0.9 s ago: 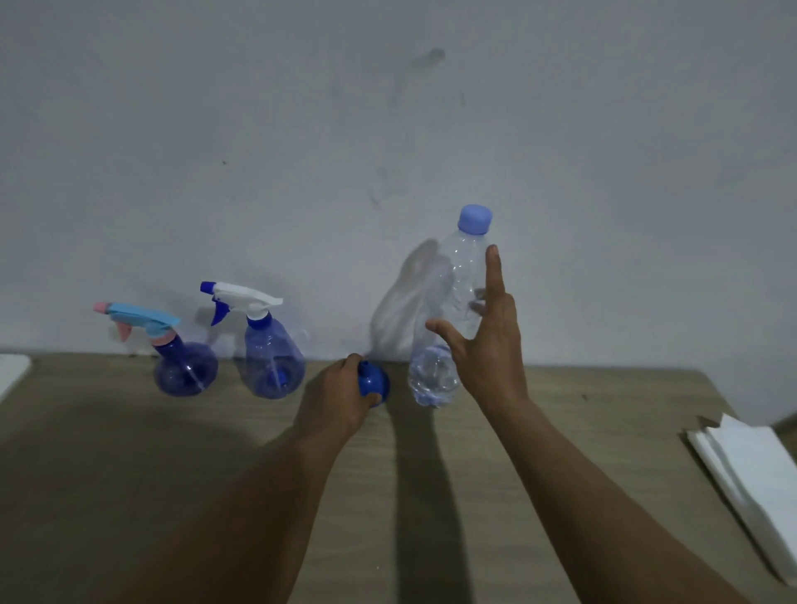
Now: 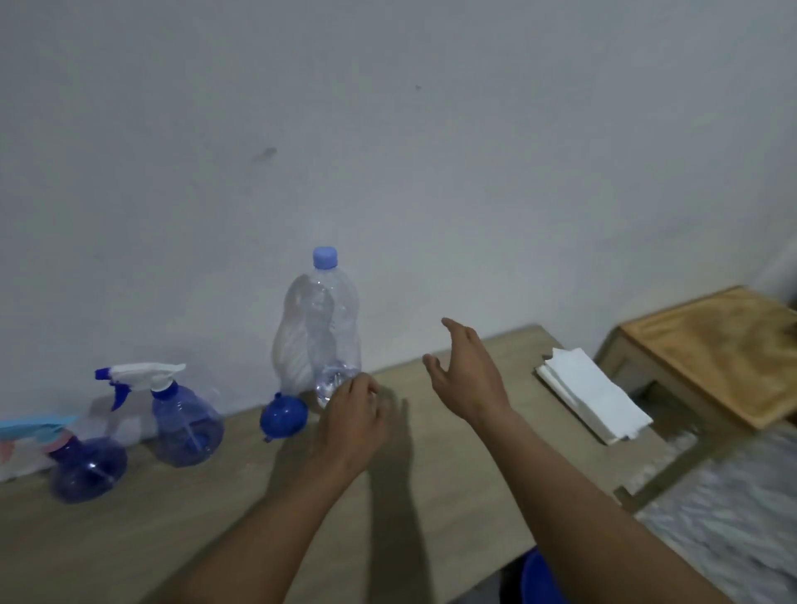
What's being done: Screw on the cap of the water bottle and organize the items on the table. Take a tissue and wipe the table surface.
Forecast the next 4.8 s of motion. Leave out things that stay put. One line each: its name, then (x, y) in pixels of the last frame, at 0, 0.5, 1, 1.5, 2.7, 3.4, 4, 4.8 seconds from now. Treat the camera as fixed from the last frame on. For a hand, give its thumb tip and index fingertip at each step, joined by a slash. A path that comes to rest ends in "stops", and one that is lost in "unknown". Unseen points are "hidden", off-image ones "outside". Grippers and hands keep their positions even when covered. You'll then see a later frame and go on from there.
white tissue sheet: (598, 392) (598, 392) (596, 385) (592, 383) (636, 355) (650, 328) (634, 291) (170, 541)
left hand: (380, 402)/(376, 397) (552, 374)/(555, 355) (569, 389)/(576, 381) (566, 383)/(572, 387) (649, 285)/(647, 290) (653, 264)/(653, 273) (630, 250)/(638, 251) (98, 520)/(112, 513)
right hand: (430, 354)/(446, 319) (598, 401)/(605, 389) (610, 405)/(609, 412) (609, 403)/(607, 412) (711, 310)/(692, 311) (733, 290)/(715, 289) (716, 272)/(699, 262) (224, 509)/(208, 501)

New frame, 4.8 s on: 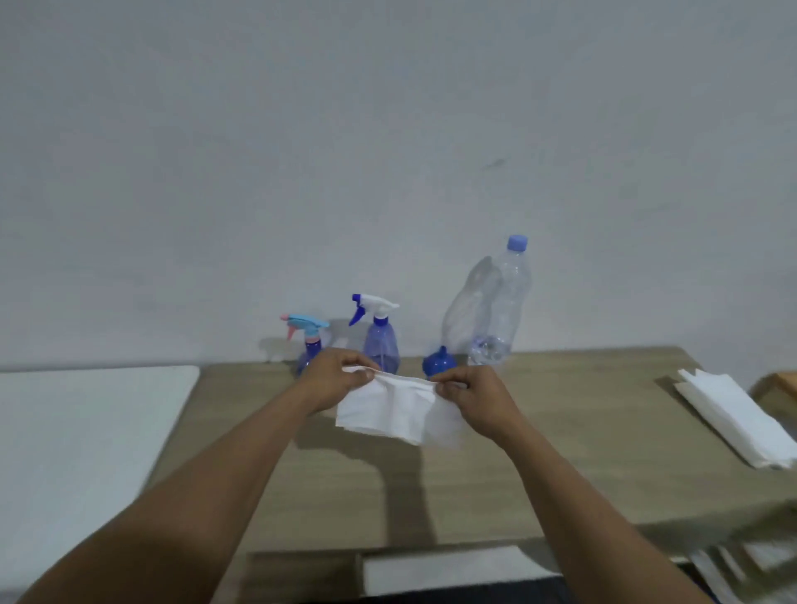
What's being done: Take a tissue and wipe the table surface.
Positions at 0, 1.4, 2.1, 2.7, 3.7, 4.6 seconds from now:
white tissue sheet: (396, 407) (379, 444) (537, 443) (425, 471) (422, 518) (620, 513)
left hand: (372, 375)/(378, 373) (373, 422)/(368, 399) (534, 436)/(518, 411) (418, 461)/(410, 430) (409, 514)/(398, 477) (613, 525)/(598, 487)
right hand: (441, 391)/(430, 384) (383, 422)/(390, 396) (549, 437)/(546, 412) (432, 464)/(439, 432) (430, 515)/(431, 482) (651, 513)/(626, 495)

